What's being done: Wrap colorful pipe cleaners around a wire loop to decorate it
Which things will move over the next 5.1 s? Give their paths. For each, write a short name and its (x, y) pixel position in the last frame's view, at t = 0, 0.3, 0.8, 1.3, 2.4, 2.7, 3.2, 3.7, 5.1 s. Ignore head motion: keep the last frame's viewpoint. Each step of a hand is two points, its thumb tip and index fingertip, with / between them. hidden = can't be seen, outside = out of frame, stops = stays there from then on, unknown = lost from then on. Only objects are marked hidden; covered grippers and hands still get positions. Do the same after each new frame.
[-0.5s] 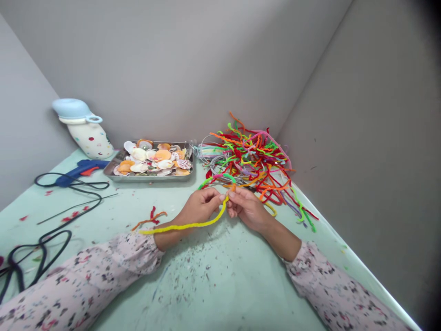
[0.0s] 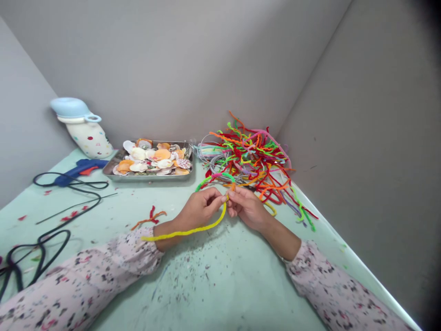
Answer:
yellow pipe cleaner: (192, 231) (194, 237) (201, 237) (225, 199) (225, 198) (224, 198) (224, 199) (225, 198) (191, 179)
wire loop wrapped in multicolored pipe cleaners: (217, 176) (215, 176) (215, 177) (213, 176) (214, 178) (213, 176) (212, 176) (211, 174) (234, 148)
left hand: (225, 198)/(221, 206) (225, 200)/(223, 207) (224, 201)/(221, 209) (224, 203)/(220, 207) (220, 205)/(218, 206) (219, 204)/(217, 207) (218, 202)/(216, 207) (218, 202)/(216, 206) (223, 193)/(221, 196)
right hand: (229, 193)/(229, 200) (229, 193)/(229, 201) (228, 193)/(228, 202) (228, 194)/(229, 202) (228, 192)/(229, 201) (227, 192)/(228, 202) (227, 193)/(228, 203) (227, 193)/(229, 201) (232, 187)/(229, 189)

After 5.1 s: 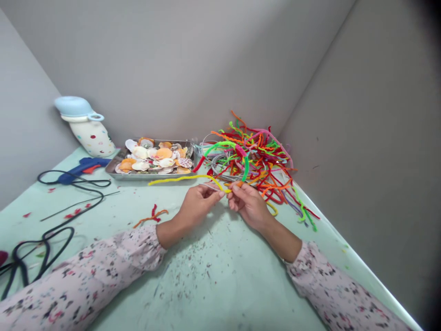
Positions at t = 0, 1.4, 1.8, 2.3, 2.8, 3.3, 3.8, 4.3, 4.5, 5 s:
yellow pipe cleaner: (193, 177) (190, 198) (190, 194) (189, 210) (192, 213) (191, 212) (189, 208) (197, 227) (193, 219) (204, 230)
wire loop wrapped in multicolored pipe cleaners: (236, 147) (223, 160) (223, 169) (222, 170) (222, 170) stops

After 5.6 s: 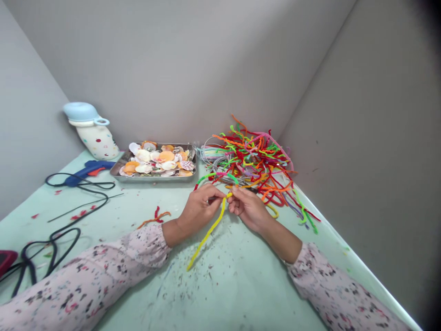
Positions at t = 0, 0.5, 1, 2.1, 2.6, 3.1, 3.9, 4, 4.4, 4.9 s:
yellow pipe cleaner: (209, 233) (206, 228) (210, 231) (207, 220) (201, 216) (199, 220) (201, 226) stops
wire loop wrapped in multicolored pipe cleaners: (221, 175) (221, 175) (222, 175) (236, 154) (237, 154) (229, 158) (224, 163) (224, 163) (221, 167) (219, 167)
left hand: (219, 198)/(226, 199) (221, 200)/(226, 199) (219, 199)/(226, 200) (224, 195)/(213, 178) (222, 190)/(220, 199) (224, 189)/(215, 205) (226, 194)/(214, 206) (225, 194)/(214, 206) (228, 196)/(219, 208) (226, 200)/(224, 203)
right hand: (233, 188)/(230, 195) (234, 188)/(231, 194) (233, 188)/(231, 195) (239, 188)/(238, 189) (236, 188)/(233, 190) (233, 191)/(230, 194) (232, 189)/(228, 196) stops

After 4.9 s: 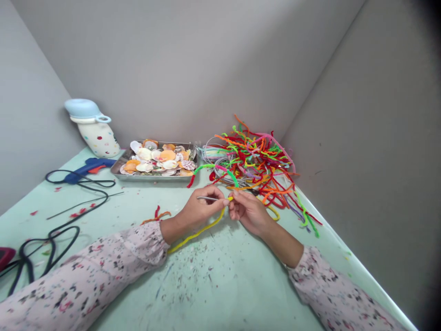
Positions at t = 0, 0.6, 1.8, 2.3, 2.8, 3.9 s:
yellow pipe cleaner: (204, 229) (230, 199) (231, 200) (231, 200) (232, 202) (207, 187)
wire loop wrapped in multicolored pipe cleaners: (220, 167) (220, 168) (217, 171) (217, 166) (217, 168) (240, 149)
right hand: (234, 191)/(230, 199) (235, 191)/(230, 198) (234, 192)/(231, 200) (236, 192)/(231, 197) (234, 194)/(233, 201) (239, 190)/(237, 191)

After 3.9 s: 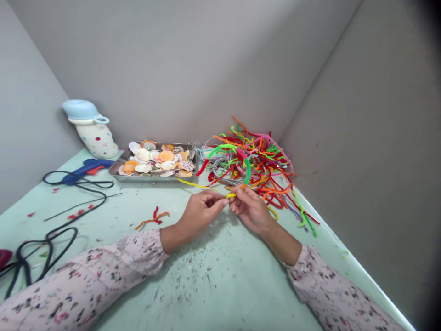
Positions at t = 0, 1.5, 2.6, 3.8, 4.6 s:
yellow pipe cleaner: (205, 188) (205, 177) (221, 167) (220, 170) (219, 176)
wire loop wrapped in multicolored pipe cleaners: (238, 150) (215, 166) (237, 152) (231, 158) (225, 167)
left hand: (228, 201)/(229, 202) (223, 204)/(230, 203) (224, 196)/(223, 197) stops

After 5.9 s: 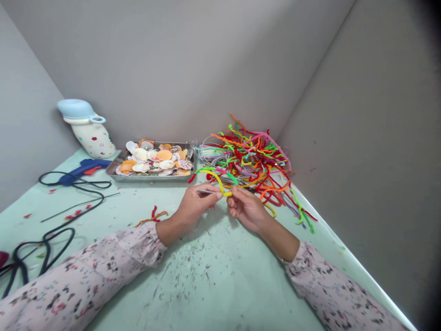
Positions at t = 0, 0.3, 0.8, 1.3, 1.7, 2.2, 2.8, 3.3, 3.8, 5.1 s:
yellow pipe cleaner: (216, 177) (214, 180) (213, 188) (238, 234) (222, 241) (196, 216) (199, 224) (199, 226) (202, 226) (207, 228)
right hand: (233, 188)/(232, 197) (233, 188)/(232, 198) (233, 187)/(232, 197) (233, 187)/(232, 197) (232, 187)/(231, 197) (236, 183)/(230, 195) (225, 195)/(223, 196) (233, 187)/(227, 190) (232, 187)/(226, 192) (233, 187)/(227, 194)

